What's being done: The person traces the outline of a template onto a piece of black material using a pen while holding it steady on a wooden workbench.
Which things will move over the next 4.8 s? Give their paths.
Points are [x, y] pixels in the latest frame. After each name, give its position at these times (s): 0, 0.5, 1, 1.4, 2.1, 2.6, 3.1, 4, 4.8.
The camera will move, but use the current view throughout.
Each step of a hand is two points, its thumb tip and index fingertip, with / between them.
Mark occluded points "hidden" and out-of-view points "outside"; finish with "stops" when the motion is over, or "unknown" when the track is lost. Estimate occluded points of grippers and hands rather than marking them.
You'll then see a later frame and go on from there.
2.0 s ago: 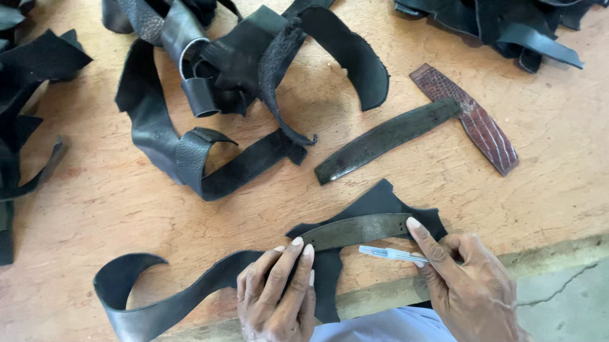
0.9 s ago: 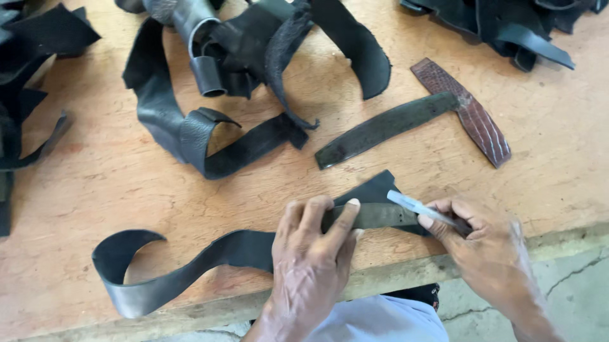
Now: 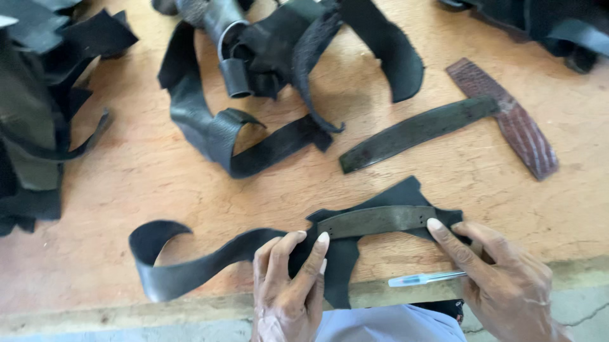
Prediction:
pen with translucent blue cap: [433, 277] [437, 273] [439, 270] [431, 261] [431, 300] [452, 325] [436, 322] [452, 323] [457, 321]
long irregular black leather piece: [284, 239] [282, 237] [280, 236] [264, 237] [275, 230] [274, 228] [265, 219] [268, 215] [268, 215]
shorter olive-green curved template: [376, 220] [377, 216] [377, 215] [367, 215] [383, 235] [373, 228] [361, 237] stops
left hand: [320, 267]/[326, 237] [324, 266]/[325, 237] [324, 269]/[326, 242] [345, 282]/[319, 246] [347, 263]/[364, 235] [341, 257]/[363, 231] [310, 257]/[312, 240] [302, 254]/[299, 240] [306, 250]/[304, 238]
right hand: [458, 262]/[435, 228] [469, 262]/[438, 225] [458, 259]/[438, 219] [466, 262]/[429, 215] [451, 278]/[431, 252] [438, 293]/[423, 254] [431, 290]/[418, 248] [438, 296]/[424, 256] [435, 290]/[417, 252]

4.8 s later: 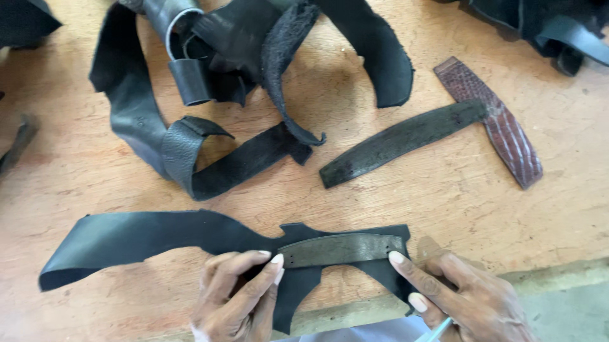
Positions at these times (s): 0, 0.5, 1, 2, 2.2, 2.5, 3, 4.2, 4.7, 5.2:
pen with translucent blue cap: [440, 330] [446, 329] [445, 330] [593, 237] [375, 192] [277, 222] [274, 219] [450, 227] [474, 235] [477, 245]
shorter olive-green curved template: [341, 249] [344, 248] [343, 250] [338, 231] [335, 234] [318, 231] [293, 227] [327, 231] stops
left hand: [281, 270]/[279, 259] [285, 270]/[282, 256] [284, 270]/[283, 260] [383, 307]/[366, 241] [394, 311]/[373, 242] [390, 308]/[366, 246] [389, 306]/[365, 244] [377, 300]/[378, 242] [352, 291]/[380, 238] [333, 296]/[368, 234]
right hand: [416, 296]/[398, 259] [422, 296]/[408, 260] [422, 296]/[407, 261] [519, 248]/[469, 218] [308, 243]/[301, 236] [252, 272]/[262, 253] [253, 259]/[259, 244] [396, 246]/[397, 216] [411, 252]/[419, 232] [417, 257]/[418, 238]

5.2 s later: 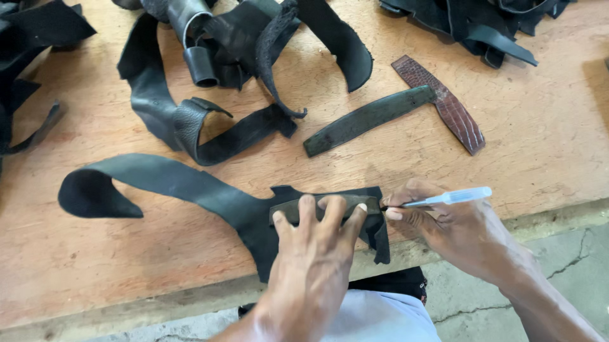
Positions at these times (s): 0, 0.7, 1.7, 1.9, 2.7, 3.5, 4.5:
pen with translucent blue cap: [438, 199] [342, 235] [456, 204] [451, 205] [378, 179] [434, 147] [440, 141]
long irregular black leather piece: [243, 209] [243, 209] [243, 209] [243, 209] [252, 196] [323, 206] [328, 209]
shorter olive-green curved template: [324, 206] [332, 221] [315, 216] [314, 217] [347, 207] [402, 172] [410, 160]
left hand: [330, 261]/[355, 207] [317, 199]/[360, 199] [316, 187]/[369, 189] [313, 189]/[369, 192] [114, 183]/[107, 141] [275, 269]/[273, 221] [363, 282]/[359, 231]
right hand: [395, 216]/[394, 203] [302, 238]/[298, 221] [408, 213]/[410, 202] [409, 214]/[408, 204] [385, 198]/[385, 178] [433, 172]/[431, 142] [437, 165]/[448, 139]

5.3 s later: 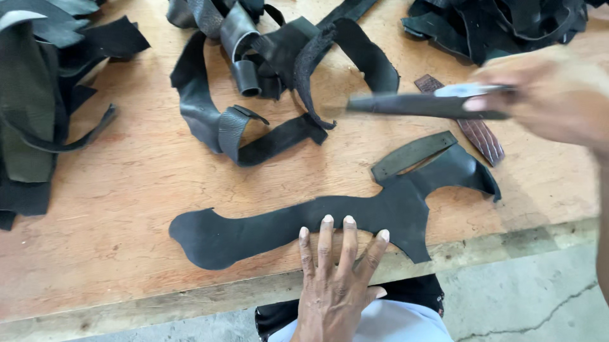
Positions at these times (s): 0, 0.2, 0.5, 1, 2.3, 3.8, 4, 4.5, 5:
pen with translucent blue cap: [478, 90] [431, 176] [347, 185] [336, 189] [391, 263] [415, 284] [413, 278] [433, 291] [408, 270]
longer glossy dark green template: [426, 105] [361, 212] [322, 215] [315, 215] [309, 222] [321, 233] [320, 229] [331, 237] [319, 231]
left hand: [385, 295]/[385, 235] [382, 291]/[383, 234] [384, 290]/[384, 235] [324, 266]/[314, 226] [238, 251]/[238, 230] [241, 257]/[239, 241] [242, 254]/[241, 238] [237, 264]/[206, 235] [239, 267]/[234, 242]
right hand: [460, 109]/[458, 93] [412, 195]/[396, 193] [357, 202]/[352, 195] [346, 204]/[354, 194] [399, 269]/[384, 230] [416, 282]/[403, 246] [420, 280]/[405, 243] [431, 294]/[411, 251] [413, 275]/[399, 231]

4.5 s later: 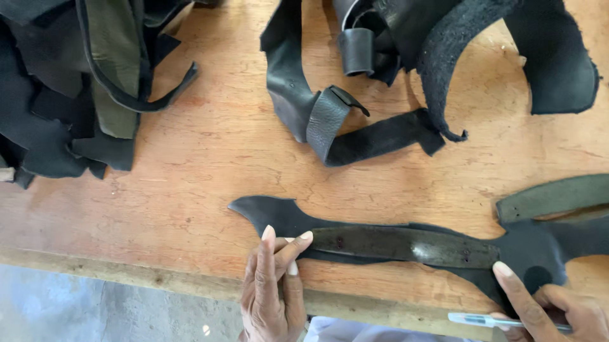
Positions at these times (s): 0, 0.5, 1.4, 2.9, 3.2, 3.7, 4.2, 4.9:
pen with translucent blue cap: [504, 323] [495, 311] [484, 312] [484, 307] [481, 289] [486, 174] [306, 185] [303, 198]
longer glossy dark green template: [403, 244] [391, 238] [386, 238] [390, 235] [385, 223] [385, 217] [327, 209] [331, 207]
left hand: [291, 260]/[264, 228] [291, 253]/[290, 230] [288, 254]/[279, 233] [426, 304]/[417, 247] [430, 308]/[426, 244] [438, 302]/[441, 237] [440, 298]/[433, 235] [438, 298]/[436, 241]
right hand: [500, 323]/[490, 271] [498, 315]/[500, 263] [487, 319]/[491, 266] [482, 309]/[475, 261] [493, 303]/[489, 258] [414, 208]/[399, 206] [288, 233]/[294, 218] [283, 227]/[284, 214]

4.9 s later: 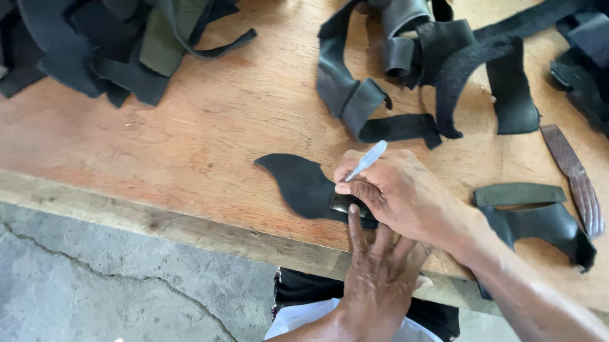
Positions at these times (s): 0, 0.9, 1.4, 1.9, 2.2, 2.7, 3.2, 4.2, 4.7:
pen with translucent blue cap: [364, 164] [503, 205] [555, 237] [502, 200] [527, 218] [543, 229] [548, 223] [529, 290] [383, 230]
longer glossy dark green template: [343, 203] [393, 216] [399, 219] [390, 219] [388, 221] [382, 223] [386, 221] [438, 217] [410, 219]
left hand: [426, 285]/[427, 239] [422, 289]/[441, 229] [425, 290]/[443, 229] [421, 291]/[439, 229] [420, 300]/[446, 232] [413, 306]/[440, 238] [417, 298]/[445, 232] [420, 227]/[423, 219] [484, 211]/[421, 214]
right hand: [341, 185]/[341, 177] [460, 215]/[456, 205] [501, 235]/[499, 224] [461, 208]/[462, 203] [481, 223]/[477, 217] [502, 232]/[495, 223] [500, 230]/[499, 222] [466, 274]/[473, 265] [348, 225]/[345, 211]

